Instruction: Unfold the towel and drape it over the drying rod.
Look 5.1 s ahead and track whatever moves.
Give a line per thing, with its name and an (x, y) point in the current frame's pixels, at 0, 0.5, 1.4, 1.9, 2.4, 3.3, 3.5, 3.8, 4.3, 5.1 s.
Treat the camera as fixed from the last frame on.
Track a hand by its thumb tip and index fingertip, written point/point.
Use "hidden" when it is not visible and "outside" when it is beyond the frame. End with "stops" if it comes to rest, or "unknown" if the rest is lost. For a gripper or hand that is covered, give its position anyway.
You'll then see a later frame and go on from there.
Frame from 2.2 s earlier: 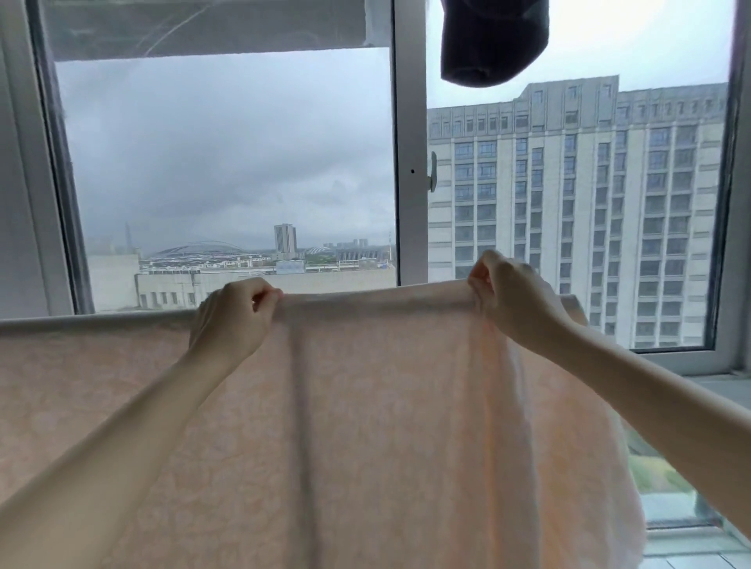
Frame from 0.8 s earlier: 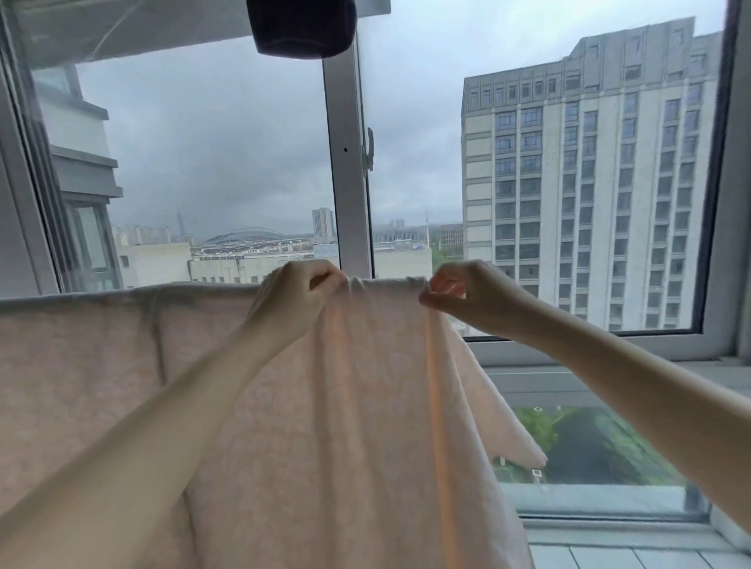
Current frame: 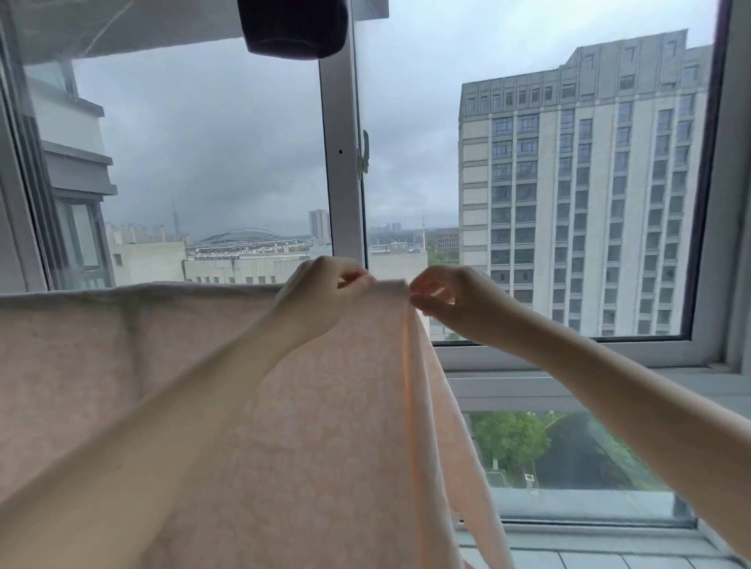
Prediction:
pale pink patterned towel: (258, 428) (212, 468) (224, 453) (269, 463) (294, 431) (221, 370) (230, 357) (300, 436) (226, 368) (147, 438)
left hand: (373, 275)/(371, 288) (323, 277)/(316, 284) (349, 277)/(347, 280) (359, 262)/(361, 266) (354, 266)/(359, 269) (389, 251)/(382, 262) (392, 274)/(388, 280) (411, 261)/(405, 270) (408, 268)/(407, 276) (216, 289)/(225, 280)
right hand: (413, 297)/(411, 292) (403, 298)/(410, 302) (411, 301)/(414, 315) (433, 286)/(433, 292) (416, 304)/(413, 314) (408, 248)/(395, 247) (417, 264)/(406, 267) (425, 267)/(422, 275) (416, 309)/(419, 321) (306, 277)/(313, 278)

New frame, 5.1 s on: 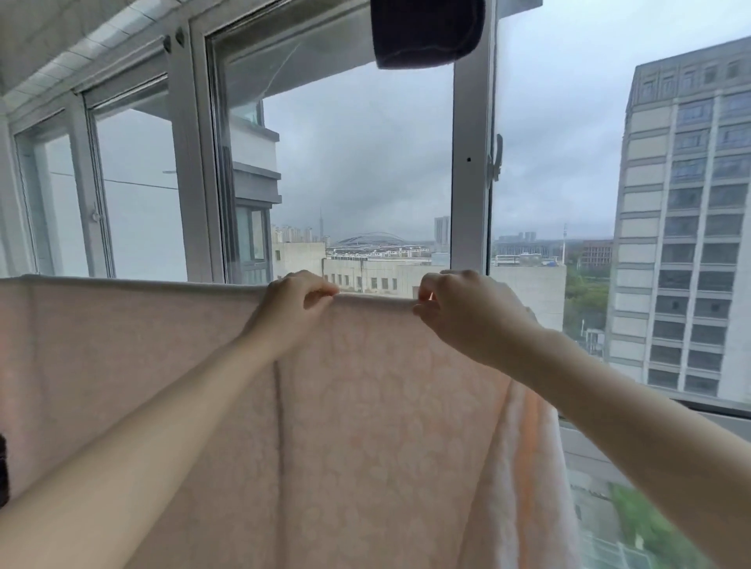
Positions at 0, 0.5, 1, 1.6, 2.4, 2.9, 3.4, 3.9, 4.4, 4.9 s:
pale pink patterned towel: (258, 428) (192, 410) (191, 424) (187, 427) (196, 404) (183, 402) (136, 380) (103, 380) (94, 392) (82, 385)
left hand: (331, 297)/(340, 290) (212, 293)/(222, 283) (210, 277)/(220, 278) (203, 310)/(208, 311) (173, 283)/(179, 283) (187, 328)/(192, 324) (139, 289)/(135, 288) (97, 289)/(101, 277) (88, 311)/(94, 311) (83, 308)/(92, 306)
right hand: (415, 297)/(423, 297) (260, 286)/(272, 284) (266, 277)/(260, 275) (245, 303)/(245, 307) (255, 296)/(246, 289) (189, 303)/(196, 284) (163, 287)/(166, 280) (128, 288)/(144, 284) (127, 306)/(123, 287) (126, 303)/(114, 304)

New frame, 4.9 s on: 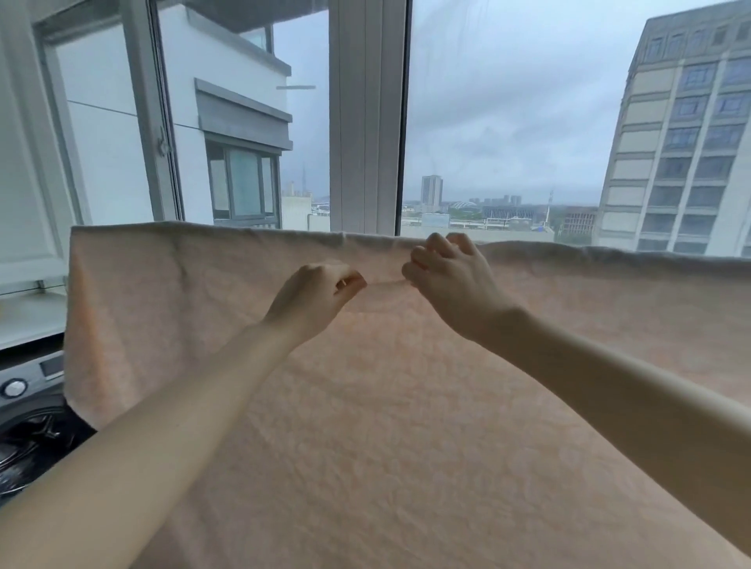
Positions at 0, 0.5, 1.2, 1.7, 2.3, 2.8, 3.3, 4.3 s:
pale pink patterned towel: (393, 405) (369, 377) (285, 360) (257, 340) (192, 326) (145, 325) (139, 324) (146, 330)
left hand: (360, 282)/(361, 278) (281, 231)/(290, 233) (260, 277)/(265, 277) (178, 235)/(178, 215) (153, 239)/(157, 241) (127, 229)/(135, 220) (98, 232)/(96, 234) (67, 225)/(76, 214)
right hand: (432, 276)/(421, 277) (404, 291)/(408, 292) (268, 262)/(263, 231) (270, 251)/(256, 226) (171, 246)/(176, 227) (148, 231)/(148, 232) (158, 243)/(148, 241) (137, 262)/(143, 257)

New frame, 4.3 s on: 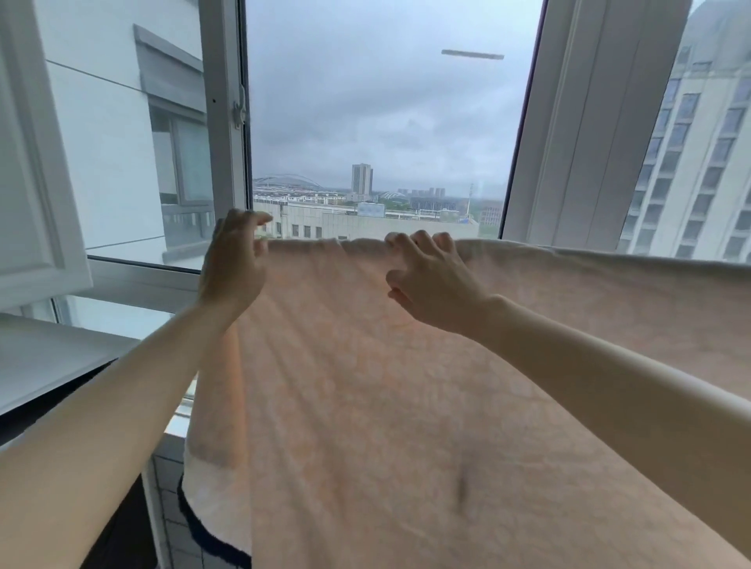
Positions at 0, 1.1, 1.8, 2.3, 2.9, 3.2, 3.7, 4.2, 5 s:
pale pink patterned towel: (458, 411) (387, 423) (415, 386) (417, 399) (418, 417) (414, 428) (425, 430) (430, 407) (526, 400)
left hand: (256, 237)/(264, 219) (174, 351)/(169, 370) (226, 251)/(218, 248) (205, 231)/(203, 242) (225, 264)/(224, 284) (227, 304)/(217, 321) (198, 309)/(197, 324) (220, 253)/(223, 253) (467, 257)/(467, 239)
right hand: (394, 299)/(405, 290) (338, 265)/(322, 257) (352, 187)/(363, 199) (358, 183)/(370, 192) (350, 226)/(359, 231) (338, 255)/(344, 252) (330, 313)/(329, 304) (375, 257)/(380, 237) (549, 250)/(569, 263)

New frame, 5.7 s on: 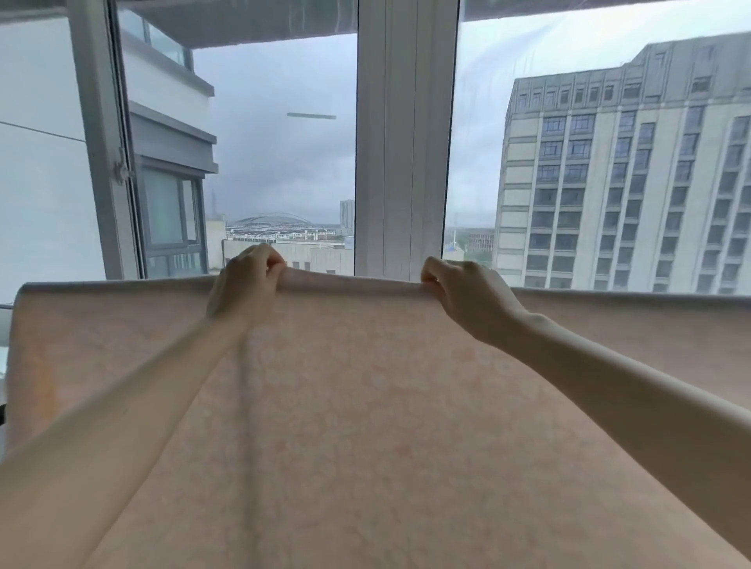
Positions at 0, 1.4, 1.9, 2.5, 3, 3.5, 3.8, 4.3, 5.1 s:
pale pink patterned towel: (387, 422) (417, 406) (525, 431) (712, 442) (750, 460) outside outside outside outside
left hand: (279, 263)/(279, 265) (367, 264)/(360, 272) (506, 283)/(505, 287) (615, 294)/(610, 290) (649, 287)/(636, 288) (699, 302)/(682, 298) (711, 350)/(686, 343) (748, 321)/(742, 295) outside
right hand: (427, 277)/(434, 281) (527, 261)/(525, 263) (566, 294)/(562, 295) outside outside outside outside outside outside

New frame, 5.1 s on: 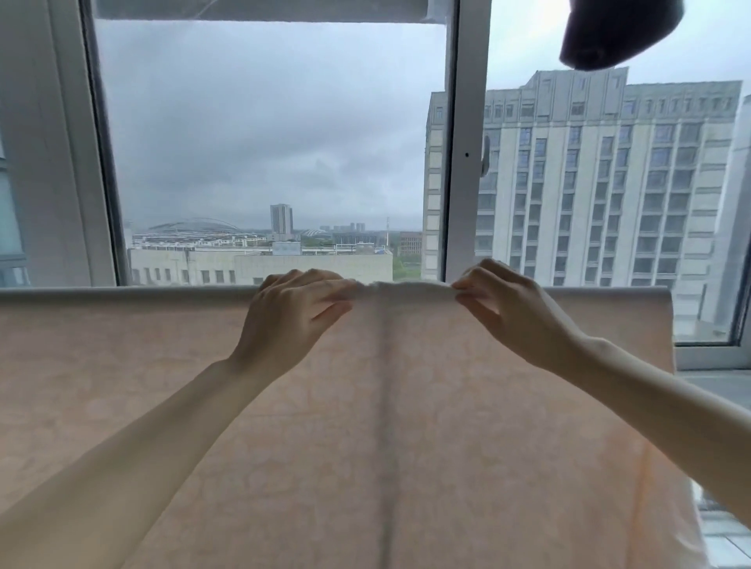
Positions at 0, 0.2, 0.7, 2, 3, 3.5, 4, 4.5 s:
pale pink patterned towel: (334, 428) (372, 436) (399, 460) (518, 450) (552, 444) (529, 452) (381, 449) (198, 454)
left hand: (350, 300)/(353, 286) (375, 285)/(373, 283) (370, 309)/(375, 308) (489, 286)/(487, 284) (505, 278)/(497, 275) (498, 278)/(498, 270) (334, 292)/(334, 281) (159, 308)/(130, 311)
right hand: (458, 296)/(459, 289) (477, 279)/(478, 281) (514, 318)/(517, 317) (659, 298)/(664, 299) (683, 266)/(673, 274) (628, 292)/(609, 288) (483, 294)/(480, 291) (273, 301)/(291, 289)

